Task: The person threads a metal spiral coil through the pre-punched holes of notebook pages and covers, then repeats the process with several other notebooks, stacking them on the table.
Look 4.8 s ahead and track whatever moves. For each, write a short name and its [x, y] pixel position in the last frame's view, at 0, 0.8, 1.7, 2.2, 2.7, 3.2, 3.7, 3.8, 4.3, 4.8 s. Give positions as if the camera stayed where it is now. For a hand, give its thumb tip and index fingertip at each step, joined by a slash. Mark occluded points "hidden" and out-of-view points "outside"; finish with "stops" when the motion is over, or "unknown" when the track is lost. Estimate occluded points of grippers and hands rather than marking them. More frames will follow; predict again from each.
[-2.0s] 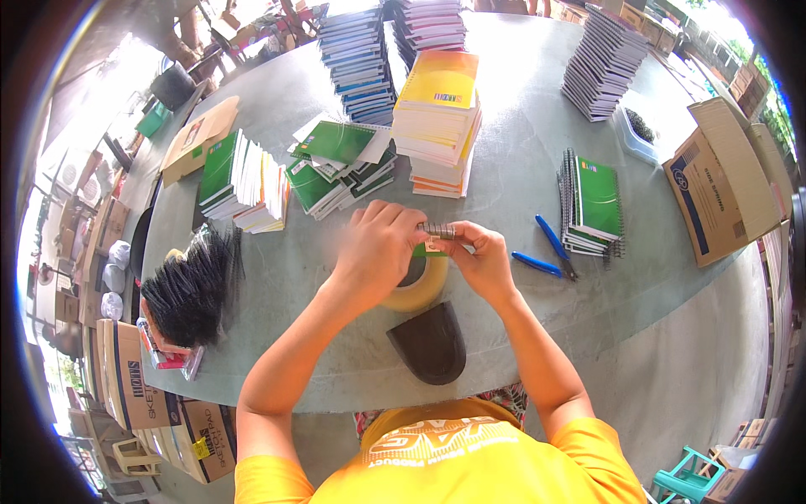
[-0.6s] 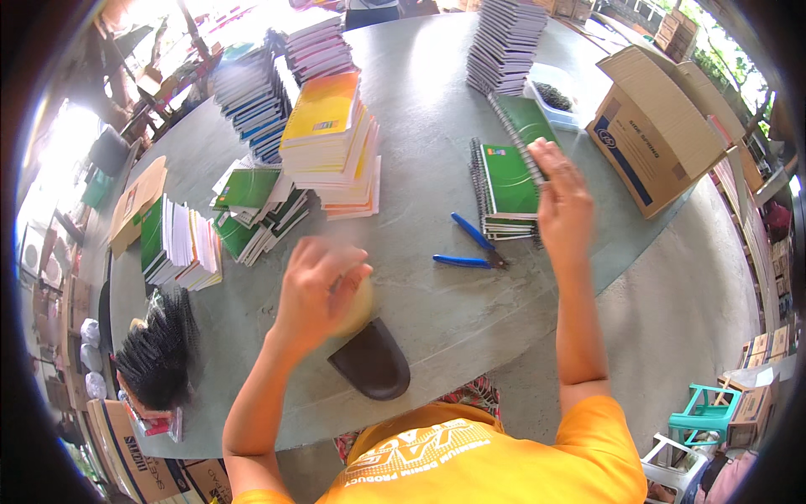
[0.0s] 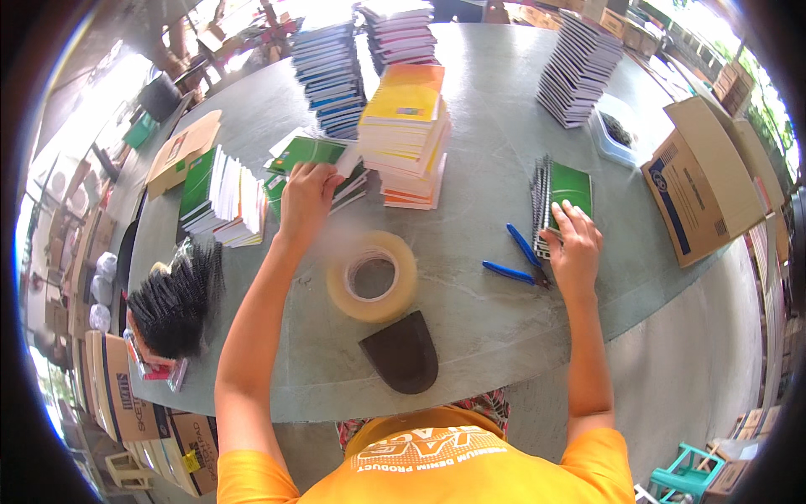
green notebook: [311, 155] [280, 161] [288, 254] [272, 275] [263, 278] [359, 262] [363, 262] [364, 258] [352, 260] [360, 266]
loose green notebook cover: hidden hidden hidden [310, 244] [291, 156] [298, 156] stops
left hand: [344, 186]/[336, 175] [271, 192]/[267, 173] [294, 284]/[275, 266] [289, 296]/[277, 281] [269, 293]/[271, 286] [350, 269]/[345, 254] [370, 267]/[355, 245] [367, 266]/[351, 244] [356, 265]/[330, 234] [365, 280]/[352, 270]
right hand: [541, 233]/[555, 207] [509, 231]/[522, 200] [327, 224]/[328, 227] [324, 226]/[315, 213] [313, 179]/[319, 148] [407, 238]/[406, 214] [386, 241]/[396, 225] [390, 238]/[403, 221] [378, 253]/[399, 214] [369, 277]/[373, 264]

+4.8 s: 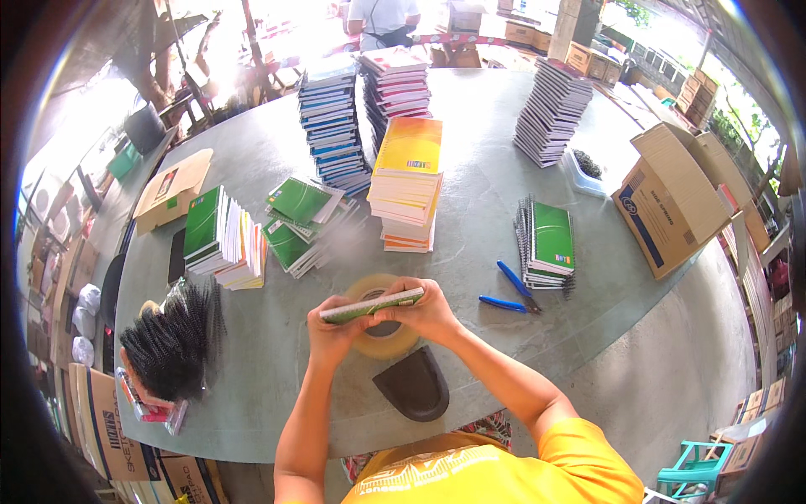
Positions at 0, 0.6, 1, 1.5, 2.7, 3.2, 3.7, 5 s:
dark rubber pad: [413, 384] [413, 384] [413, 384] [413, 384] [413, 384] [416, 388] [336, 331] [405, 387]
green notebook: [371, 306] [389, 297] [381, 311] [382, 299] [384, 300] stops
black spiral coil: hidden hidden hidden [200, 318] [314, 314] [306, 318] hidden [348, 308]
left hand: [372, 319]/[359, 310] [380, 320]/[373, 305] [224, 319]/[219, 327] [204, 319]/[197, 303] [315, 322]/[310, 310] [379, 370]/[364, 357] [299, 336]/[289, 313] [382, 346]/[378, 328]
right hand: [377, 316]/[380, 304] [365, 321]/[357, 300] [360, 319]/[358, 309] [356, 306]/[354, 293] [332, 312]/[323, 295] [337, 314]/[330, 299] [399, 303]/[390, 287] [402, 308]/[392, 293]

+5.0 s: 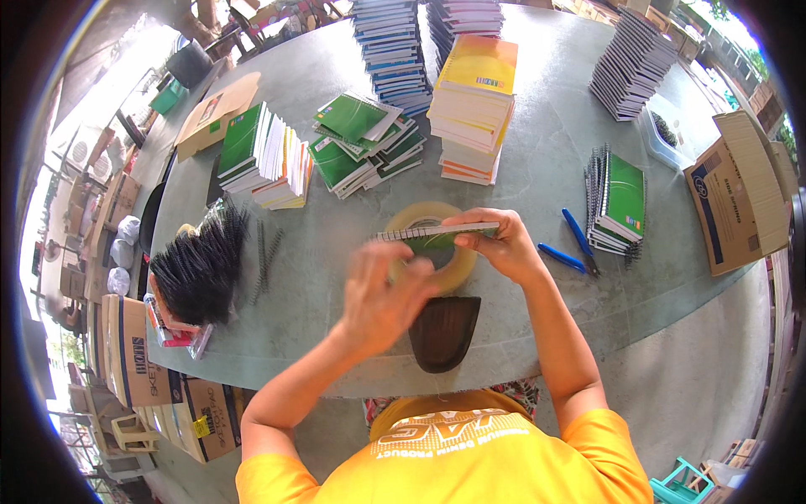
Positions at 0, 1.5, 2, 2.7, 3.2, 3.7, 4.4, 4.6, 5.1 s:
dark rubber pad: [443, 333] [443, 333] [409, 282] [420, 267] [452, 268] [478, 349] stops
black spiral coil: [393, 236] [372, 231] [360, 230] [370, 219] [399, 220] [410, 231] [443, 229] [452, 225] [469, 226]
left hand: [424, 283]/[424, 263] [411, 236]/[396, 225] [383, 290]/[368, 270] [375, 250]/[380, 213] [416, 248]/[427, 217] [460, 332]/[460, 304] [441, 236]/[436, 214] [448, 233]/[448, 218] [474, 234]/[480, 213]
right hand: [454, 243]/[445, 225] [452, 242]/[440, 226] [454, 232]/[446, 222] [441, 237]/[435, 219] [450, 246]/[435, 225] [442, 247]/[432, 219] [462, 237]/[453, 218] [463, 238]/[457, 224] [466, 241]/[463, 234]

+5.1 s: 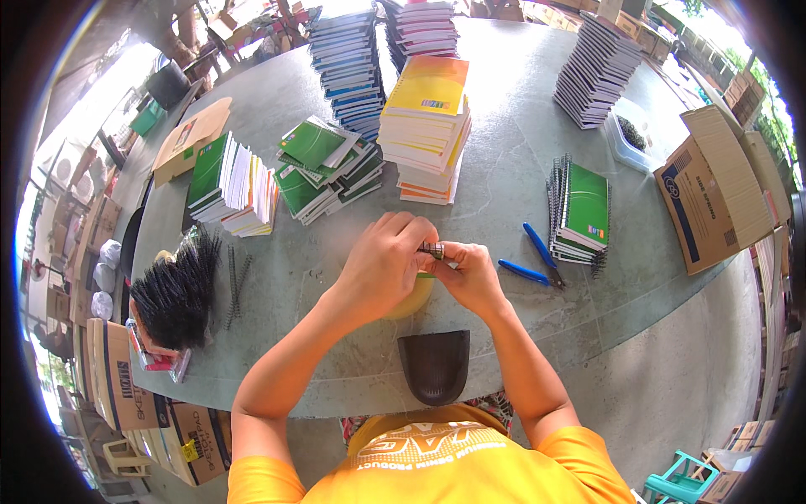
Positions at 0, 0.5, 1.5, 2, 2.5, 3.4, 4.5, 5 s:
green notebook: [403, 261] [360, 263] [566, 169] [581, 203] [592, 206] stops
loose green notebook cover: [312, 144] [312, 144] [312, 144] [312, 144] [309, 148] [360, 237] hidden hidden
green notebook: hidden hidden hidden hidden hidden hidden [288, 143] [381, 257]
black spiral coil: [422, 248] [345, 255] [601, 188] [600, 210] [572, 199] stops
left hand: [427, 256]/[432, 235] [419, 264]/[425, 247] [501, 283]/[522, 255] [413, 263]/[417, 246] [344, 172]/[326, 155] [317, 249]/[322, 240] [289, 154]/[275, 154] [350, 273]/[341, 255]
right hand: [423, 263]/[420, 256] [422, 267]/[413, 254] [574, 186]/[574, 168] [604, 224]/[610, 197] [577, 238]/[575, 217] [402, 233]/[397, 209] [383, 267]/[378, 253] [399, 254]/[400, 232]

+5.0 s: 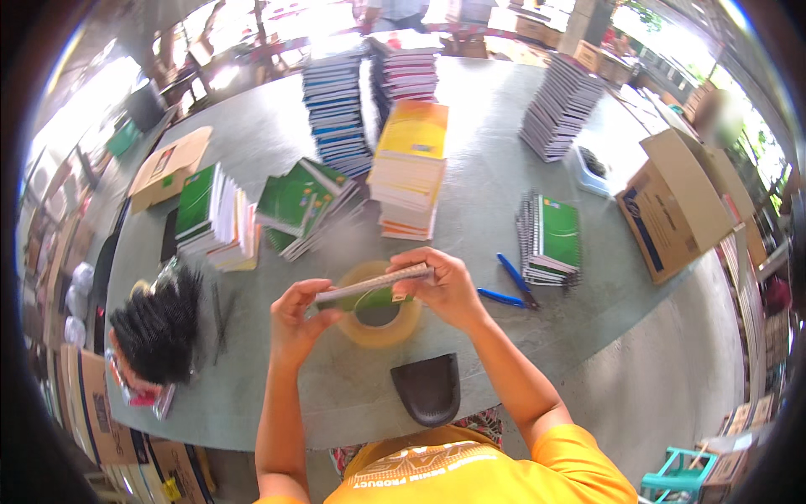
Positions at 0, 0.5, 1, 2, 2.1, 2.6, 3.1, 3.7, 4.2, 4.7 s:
dark rubber pad: [427, 388] [427, 388] [427, 388] [427, 388] [427, 388] [427, 388] [427, 388] [427, 388] [423, 399] [355, 340]
green notebook: [374, 289] [376, 298] [392, 298] [376, 297] [381, 296] [381, 296] [379, 298] [386, 293] [385, 294] [385, 288]
black spiral coil: [224, 324] [224, 324] [248, 334] [297, 352] [297, 354] [292, 305] [317, 301] [296, 306] [310, 304] [349, 275]
left hand: [345, 304]/[335, 287] [372, 315]/[361, 301] [280, 325]/[268, 315] [298, 335]/[292, 322] [302, 340]/[294, 325] [300, 313]/[298, 299] [320, 302]/[317, 298] [323, 321]/[316, 307] [406, 388]/[387, 365] [331, 320]/[339, 291]
right hand: [392, 286]/[392, 265] [384, 304]/[388, 281] [374, 311]/[376, 301] [365, 300]/[360, 289] [368, 300]/[361, 289] [365, 302]/[358, 288] [349, 303]/[348, 292] [341, 301]/[338, 288] [402, 294]/[400, 277] [401, 298]/[392, 280]

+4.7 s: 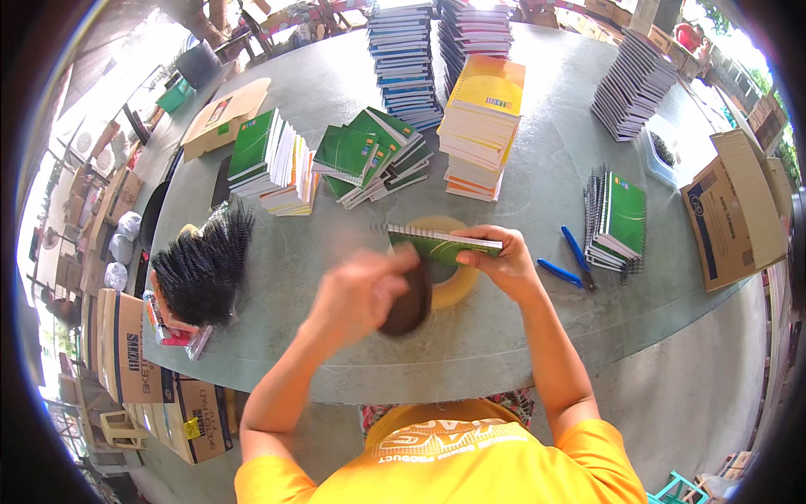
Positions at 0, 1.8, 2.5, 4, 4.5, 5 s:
dark rubber pad: [404, 297] [449, 352] stops
green notebook: [442, 247] [474, 253] [436, 256] [633, 220] stops
green notebook: [344, 154] [344, 154] [344, 154] [347, 158] [350, 160] [428, 223]
black spiral coil: [405, 231] [477, 249] [429, 252] [616, 212] stops
left hand: [383, 274]/[394, 245] [488, 259]/[489, 243] [473, 265]/[485, 252] [365, 198]/[361, 157] [348, 183]/[348, 170] [426, 229]/[425, 197]
right hand: [457, 260]/[450, 240] [464, 263]/[458, 256] [463, 265]/[456, 257] [581, 248]/[591, 227] [481, 262]/[481, 239] [440, 236]/[438, 213]

